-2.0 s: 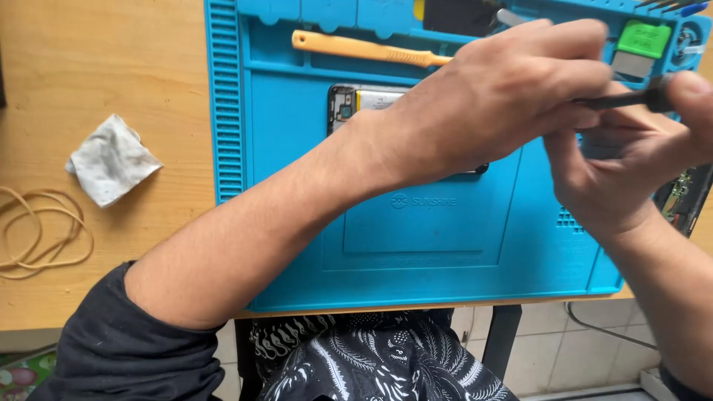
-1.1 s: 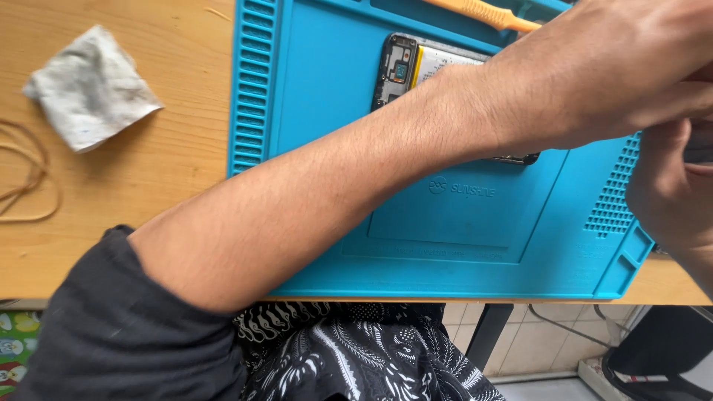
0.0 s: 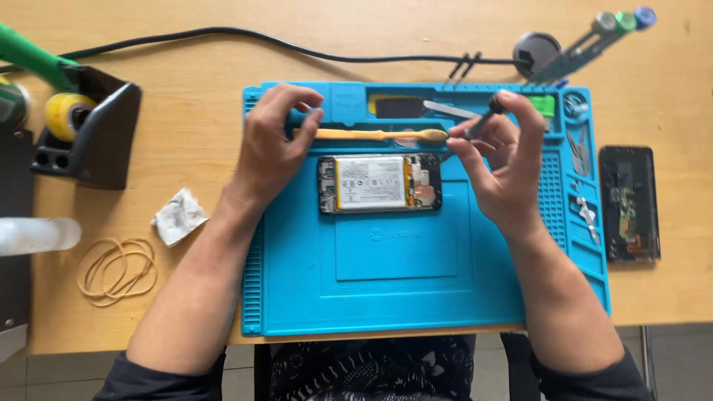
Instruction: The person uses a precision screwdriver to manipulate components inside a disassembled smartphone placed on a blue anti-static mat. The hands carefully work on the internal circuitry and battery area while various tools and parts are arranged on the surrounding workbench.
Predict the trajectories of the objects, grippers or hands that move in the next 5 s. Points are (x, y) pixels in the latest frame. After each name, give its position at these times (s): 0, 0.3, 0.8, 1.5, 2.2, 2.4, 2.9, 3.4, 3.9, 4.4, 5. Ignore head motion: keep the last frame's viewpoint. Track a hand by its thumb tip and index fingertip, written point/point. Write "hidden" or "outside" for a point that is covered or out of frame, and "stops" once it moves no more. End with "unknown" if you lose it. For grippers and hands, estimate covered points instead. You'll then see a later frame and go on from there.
left hand: (321, 110)/(324, 98) (325, 116)/(322, 108) (327, 116)/(324, 112) (328, 120)/(332, 114) (331, 125)/(334, 120) (330, 123)/(333, 119) (333, 124)/(335, 119) (333, 123)/(336, 119) (333, 124)/(334, 118) (332, 124)/(335, 119) (376, 207)/(373, 158)
right hand: (455, 142)/(507, 91) (453, 152)/(502, 119) (453, 157)/(501, 120) (452, 159)/(505, 110) (453, 158)/(501, 112) (454, 155)/(502, 106) (455, 156)/(506, 107) (458, 154)/(511, 105) (457, 154)/(509, 106) (455, 158)/(507, 108) (454, 160)/(506, 109)

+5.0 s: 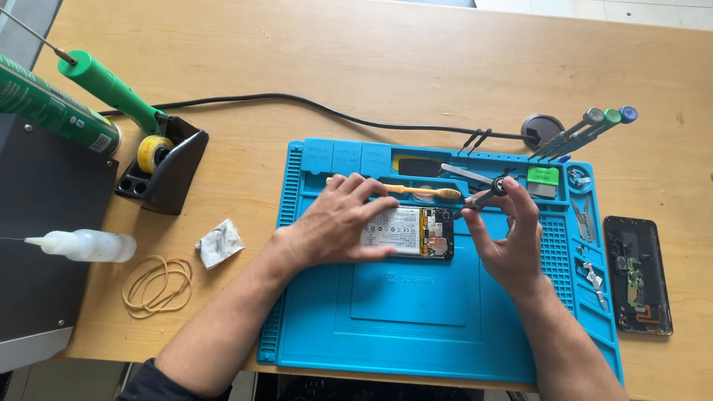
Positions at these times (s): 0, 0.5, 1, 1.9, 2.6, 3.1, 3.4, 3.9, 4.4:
left hand: (393, 250)/(393, 206) (395, 270)/(400, 214) (396, 270)/(404, 212) (398, 268)/(402, 216) (342, 165)/(333, 169) (335, 153)/(316, 173) (335, 153)/(318, 174) stops
right hand: (466, 214)/(511, 174) (464, 219)/(501, 180) (463, 217)/(497, 180) (461, 221)/(495, 185) (465, 216)/(505, 181) (465, 220)/(499, 183) (467, 219)/(499, 184) (467, 219)/(499, 184) (467, 217)/(506, 179)

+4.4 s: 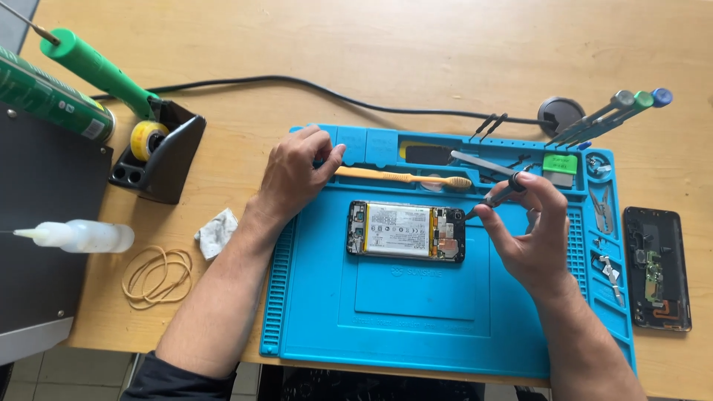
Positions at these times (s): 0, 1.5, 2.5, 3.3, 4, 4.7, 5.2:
left hand: (343, 144)/(326, 165) (364, 172)/(362, 158) stops

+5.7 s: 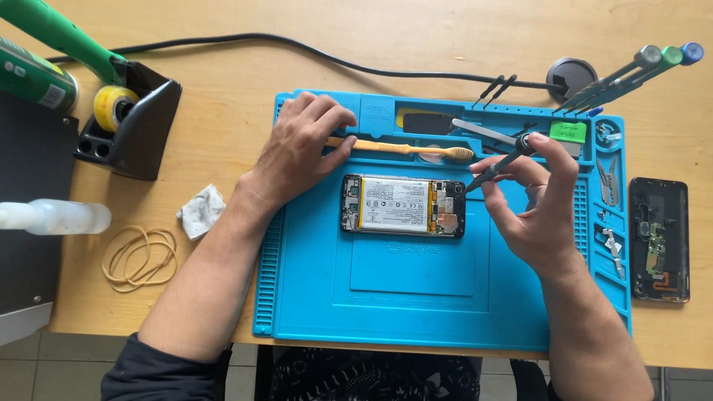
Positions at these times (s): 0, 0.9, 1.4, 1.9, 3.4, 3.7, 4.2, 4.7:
dark precision screwdriver: (500, 165) (498, 171) (497, 162) (708, 141) (539, 168) (546, 162) (535, 160) (516, 166)
left hand: (355, 136)/(354, 125) (353, 139)/(352, 128) (355, 137)/(356, 124) (356, 138)/(354, 124) (358, 141)/(355, 125) (406, 246)/(414, 174) (404, 232)/(401, 166) (404, 227)/(406, 162)
right hand: (483, 184)/(535, 131) (488, 185)/(531, 139) (478, 186)/(538, 128) (682, 147)/(696, 144) (506, 176)/(586, 132) (515, 172)/(598, 137) (507, 173)/(584, 141) (491, 181)/(556, 147)

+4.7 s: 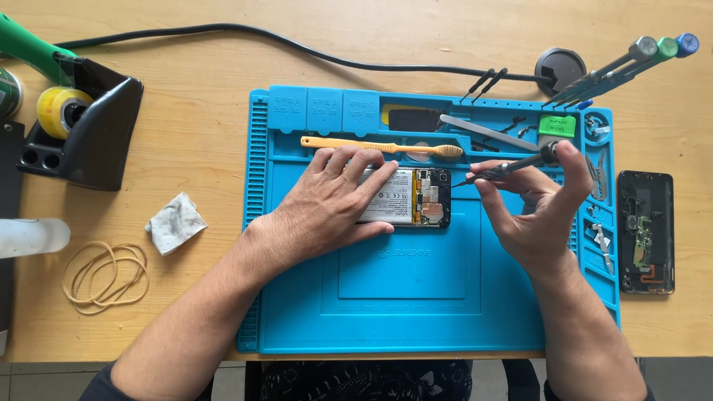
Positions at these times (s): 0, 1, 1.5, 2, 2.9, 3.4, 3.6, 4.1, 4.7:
dark precision screwdriver: (507, 168) (489, 166) (494, 161) stops
left hand: (392, 232)/(392, 164) (346, 146)/(352, 131) (340, 135)/(343, 128) (289, 106)/(297, 96) (360, 161)/(356, 162) (353, 146)/(350, 149) (348, 140)/(345, 146) (339, 130)/(333, 142) (330, 122)/(325, 134)
right hand: (480, 182)/(550, 149) (470, 182)/(522, 135) (469, 174)/(531, 130) (472, 177)/(524, 146) (469, 173)/(529, 129) (468, 174)/(533, 132) (471, 173)/(539, 132) (472, 167)/(523, 137) (473, 164)/(531, 138)

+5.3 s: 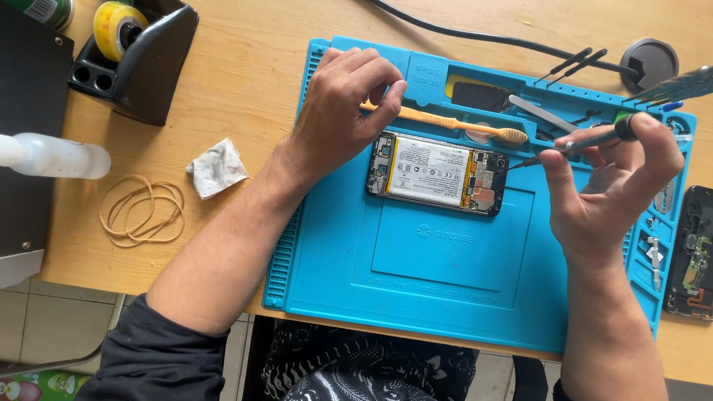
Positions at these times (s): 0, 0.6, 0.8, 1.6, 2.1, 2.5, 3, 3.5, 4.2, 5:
left hand: (404, 84)/(394, 98) (444, 131)/(450, 132) (458, 192)/(484, 182) (463, 200)/(488, 193) (460, 204)/(475, 195) (460, 206)/(475, 195) (401, 88)/(403, 76) (408, 88)/(405, 67) (417, 92)/(419, 62) (412, 92)/(412, 64)
right hand: (546, 148)/(627, 128) (551, 152)/(630, 132) (548, 156)/(622, 133) (538, 155)/(609, 125) (540, 155)/(612, 119) (540, 156)/(622, 118) (557, 158)/(615, 129) (567, 158)/(635, 131) (548, 153)/(624, 115) (539, 154)/(628, 111)

